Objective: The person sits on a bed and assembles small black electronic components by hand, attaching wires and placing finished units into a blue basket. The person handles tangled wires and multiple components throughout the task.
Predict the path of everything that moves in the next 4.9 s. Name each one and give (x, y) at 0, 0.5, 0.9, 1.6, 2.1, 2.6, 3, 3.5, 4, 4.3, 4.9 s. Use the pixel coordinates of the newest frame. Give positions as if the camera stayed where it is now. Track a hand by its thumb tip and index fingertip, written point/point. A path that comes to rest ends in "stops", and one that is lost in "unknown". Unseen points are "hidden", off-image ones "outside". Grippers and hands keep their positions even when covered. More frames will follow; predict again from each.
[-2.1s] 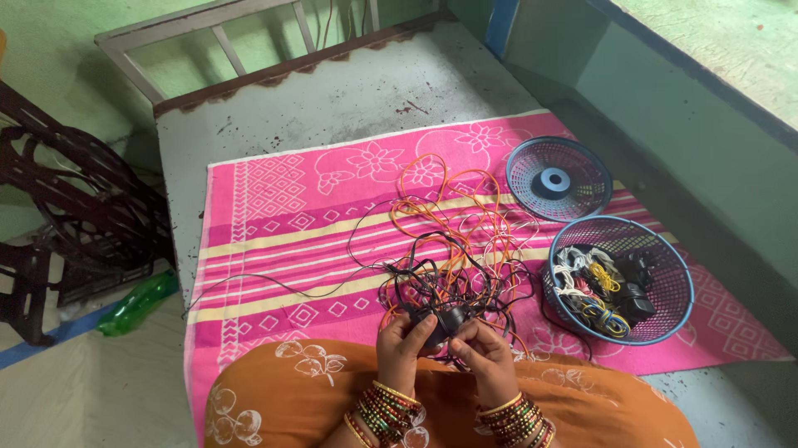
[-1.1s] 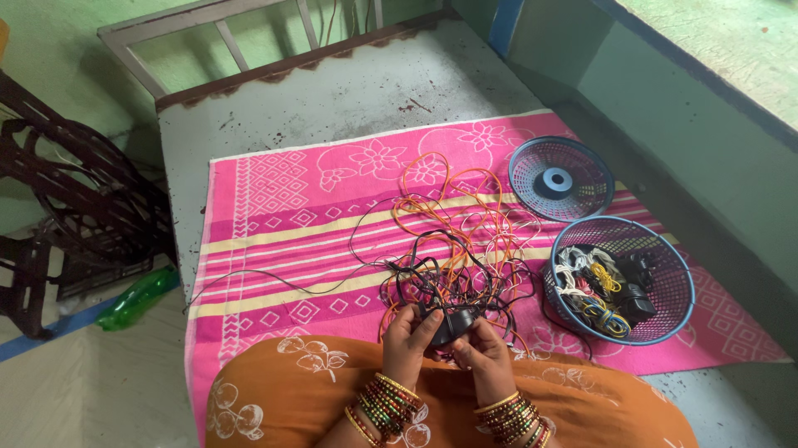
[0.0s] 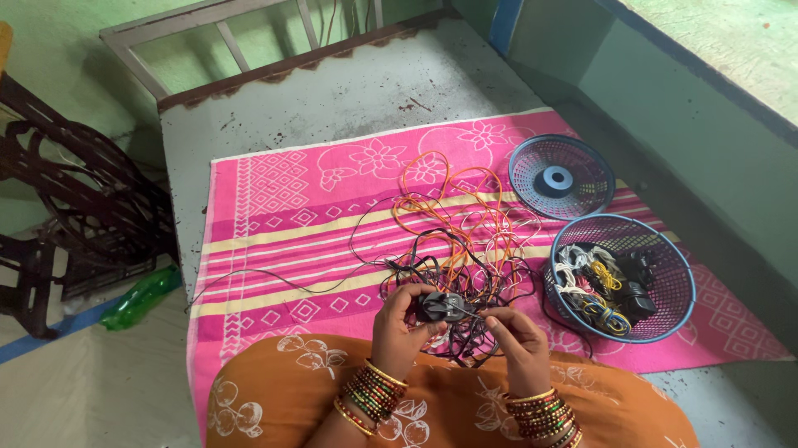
black power adapter with cord: (440, 307) (440, 332) (440, 346) (421, 353) (417, 359) (466, 326) (444, 305) (465, 312) (454, 317) (454, 320) (430, 294)
left hand: (447, 325)/(433, 291) (418, 305)/(431, 304) (427, 315)/(437, 317) (414, 316)/(427, 326) (400, 323)/(413, 327) (464, 342)/(451, 302) (450, 324)/(432, 290) (453, 329)/(448, 306) (466, 333)/(449, 302) (458, 332)/(445, 303) (426, 301)/(418, 283)
right hand: (493, 324)/(488, 314) (480, 336)/(479, 337) (474, 345)/(469, 346) (459, 359)/(466, 353) (442, 358)/(446, 352) (473, 334)/(470, 325) (453, 341)/(446, 336) (466, 336)/(468, 328) (477, 336)/(479, 307) (480, 335)/(471, 313) (461, 328)/(462, 329)

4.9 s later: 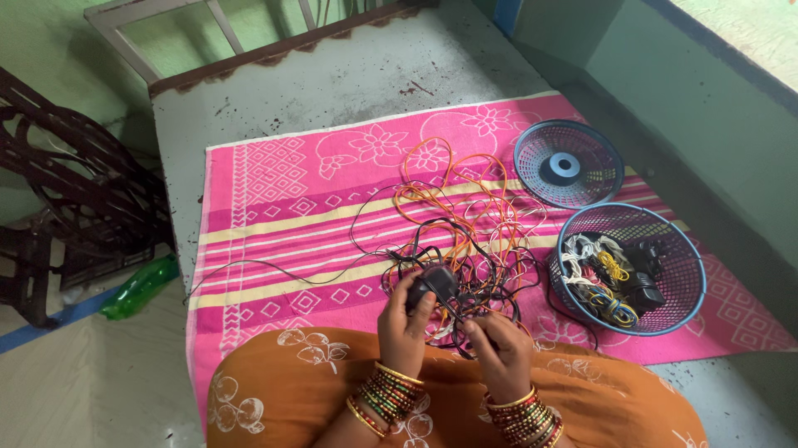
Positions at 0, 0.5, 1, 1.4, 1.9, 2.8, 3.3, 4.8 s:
black power adapter with cord: (434, 286) (437, 291) (445, 307) (449, 310) (452, 310) (447, 312) (427, 295) (441, 321)
left hand: (430, 293)/(421, 275) (416, 292)/(425, 283) (415, 301)/(438, 313) (419, 300)/(444, 308) (448, 310)/(448, 291) (433, 313)/(449, 298) (417, 313)/(420, 283) (415, 298)/(438, 309)
right hand: (466, 321)/(467, 322) (465, 325)/(460, 330) (461, 328)/(463, 333) (461, 327)/(459, 305) (466, 326)/(465, 311) (459, 328)/(465, 320) (449, 311)/(454, 308) (465, 335)/(468, 337)

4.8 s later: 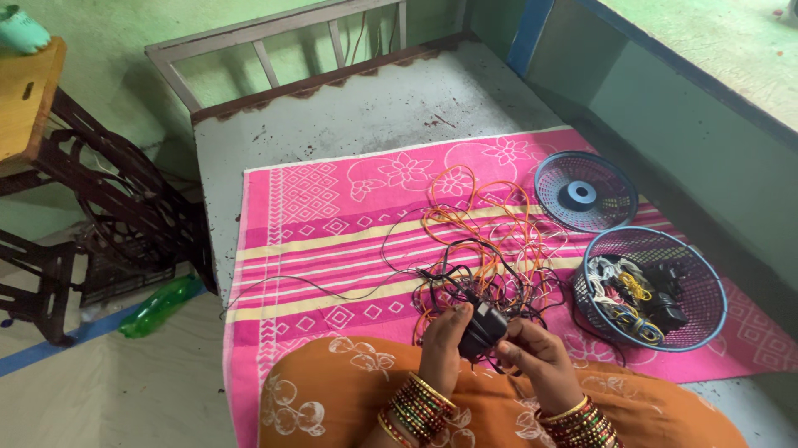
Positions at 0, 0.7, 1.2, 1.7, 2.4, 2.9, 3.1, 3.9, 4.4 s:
black power adapter with cord: (481, 330) (486, 331) (485, 323) (495, 314) (494, 315) (485, 313) (484, 313) (487, 324) (488, 325)
left hand: (462, 306)/(481, 318) (469, 307)/(489, 300) (473, 300)/(491, 316) (500, 307)/(490, 305) (509, 318)/(494, 309) (478, 299)/(484, 304) (474, 297)/(481, 308) (471, 301)/(487, 309) (490, 315)/(495, 312)
right hand: (502, 345)/(505, 347) (497, 340)/(490, 318) (495, 329)/(490, 315) (504, 329)/(505, 320) (510, 326)/(507, 321) (512, 328)/(509, 330) (512, 327)/(510, 331) (506, 328)/(500, 341) (501, 331)/(502, 349)

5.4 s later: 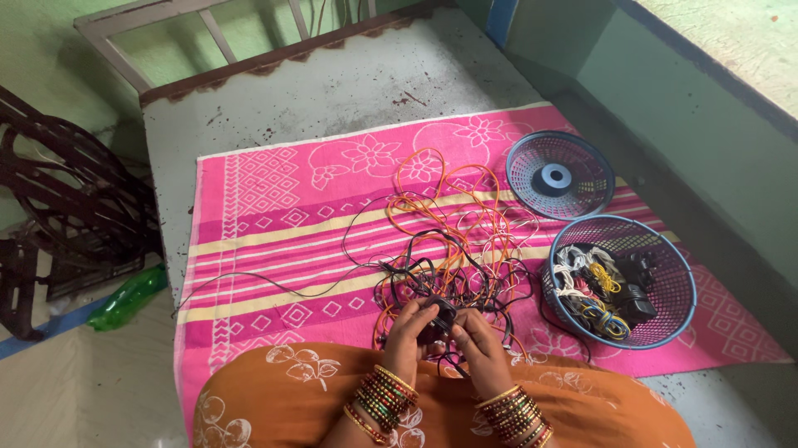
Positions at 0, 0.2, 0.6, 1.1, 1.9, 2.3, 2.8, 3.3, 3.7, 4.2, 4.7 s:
black power adapter with cord: (438, 319) (440, 317) (443, 316) (441, 317) (437, 320) (442, 308) (440, 311) (381, 288) (281, 277) (371, 281) (435, 305)
left hand: (429, 310)/(437, 305) (426, 302)/(438, 293) (442, 312)/(444, 301) (436, 312)/(444, 305) (417, 307)/(432, 317) (424, 296)/(435, 295) (445, 303)/(447, 312) (374, 275)/(386, 287) (258, 275)/(287, 266) (361, 277)/(377, 283) (441, 304)/(439, 302)
right hand: (453, 329)/(454, 334) (458, 326)/(457, 332) (460, 324)/(457, 332) (457, 327)/(456, 334) (453, 330)/(451, 343) (459, 317)/(460, 321) (456, 323)/(458, 331) (475, 329)/(478, 320) (577, 317)/(585, 310) (502, 324)/(528, 283) (457, 326)/(459, 311)

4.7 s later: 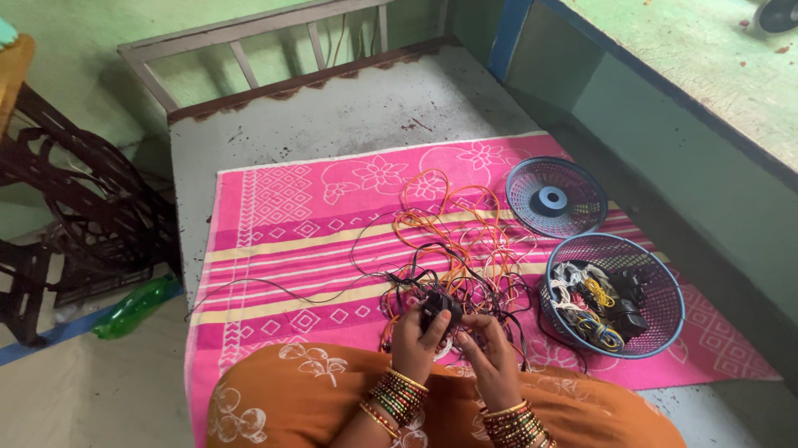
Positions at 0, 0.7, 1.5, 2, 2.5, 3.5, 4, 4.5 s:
black power adapter with cord: (440, 314) (446, 317) (448, 325) stops
left hand: (446, 312)/(444, 311) (450, 326)/(449, 305) (432, 309)/(452, 306) (438, 320)/(453, 310) (436, 319)/(455, 309) (439, 316)/(453, 313) (459, 324)/(451, 318) (448, 316)/(451, 325)
right hand: (461, 335)/(463, 321) (463, 340)/(465, 344) (466, 340)/(467, 325) (460, 343)/(460, 327) (466, 341)/(465, 324) (469, 340)/(468, 329) (468, 339)/(468, 337) (466, 338)/(465, 338)

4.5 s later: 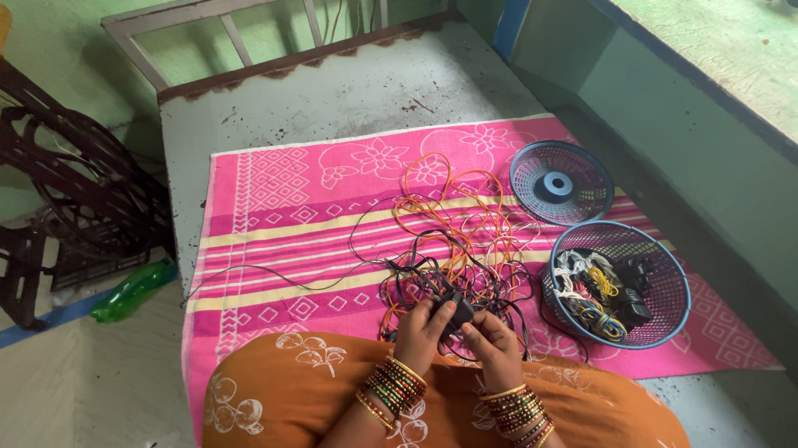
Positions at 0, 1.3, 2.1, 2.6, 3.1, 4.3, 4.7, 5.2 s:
black power adapter with cord: (453, 314) (448, 322) (464, 313) (456, 314) (448, 314) (442, 304) stops
left hand: (450, 304)/(452, 314) (433, 297)/(455, 317) (458, 310)/(457, 312) (446, 302)/(460, 316) (437, 298)/(456, 319) (446, 296)/(437, 292) (440, 294)/(439, 295) (430, 289)/(439, 301)
right hand: (467, 326)/(466, 326) (460, 331)/(457, 300) (476, 319)/(475, 312) (472, 324)/(469, 319) (471, 324)/(465, 321) (468, 324)/(465, 322) (469, 321)/(464, 331) (467, 323)/(462, 332)

